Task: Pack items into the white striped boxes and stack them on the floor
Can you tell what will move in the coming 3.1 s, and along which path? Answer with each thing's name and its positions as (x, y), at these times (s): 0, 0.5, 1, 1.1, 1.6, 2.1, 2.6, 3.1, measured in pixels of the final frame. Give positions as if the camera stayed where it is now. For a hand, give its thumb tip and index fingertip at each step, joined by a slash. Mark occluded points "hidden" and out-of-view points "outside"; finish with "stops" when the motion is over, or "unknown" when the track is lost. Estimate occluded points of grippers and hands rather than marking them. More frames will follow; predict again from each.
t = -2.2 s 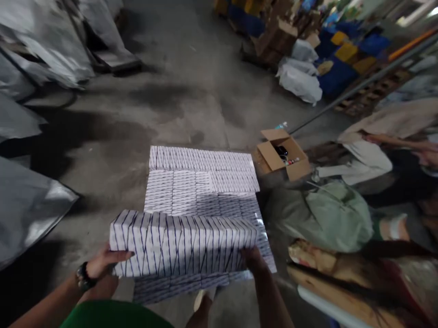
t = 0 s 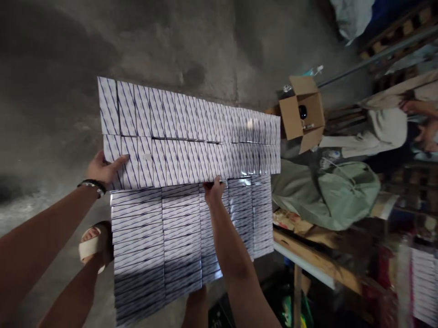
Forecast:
row of white striped boxes: (166, 163) (170, 162) (175, 158) (176, 158) (177, 156) (175, 155) (173, 160) (171, 161)
left hand: (125, 157)/(113, 151) (183, 175)/(186, 153) (226, 159)/(215, 142) (227, 160)/(215, 142) (227, 155)/(213, 140) (227, 152)/(217, 138) (185, 166)/(176, 142) (162, 190)/(160, 160)
right hand: (219, 174)/(217, 179) (221, 176)/(216, 181) (220, 175)/(217, 180) (220, 176)/(217, 181) (217, 175)/(215, 179) (216, 173)/(215, 177) (189, 174)/(187, 177) (167, 180)/(164, 187)

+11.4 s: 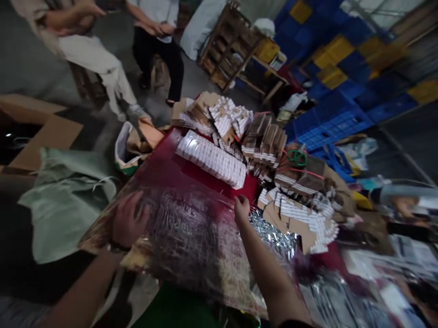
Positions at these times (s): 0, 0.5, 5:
left hand: (148, 208)/(143, 190) (194, 144)/(183, 135) unknown
right hand: (234, 194)/(237, 195) (237, 167)/(244, 175) unknown

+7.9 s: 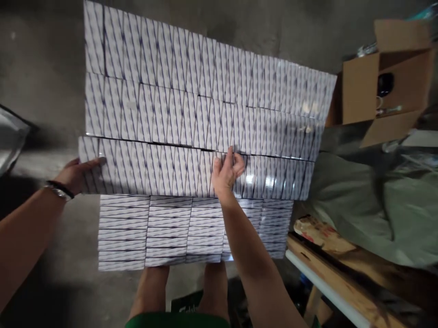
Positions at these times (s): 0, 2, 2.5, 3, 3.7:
right hand: (215, 160)/(225, 146) (297, 174)/(301, 177) (204, 202)/(203, 204) (191, 204)/(187, 198) (234, 201)/(234, 207)

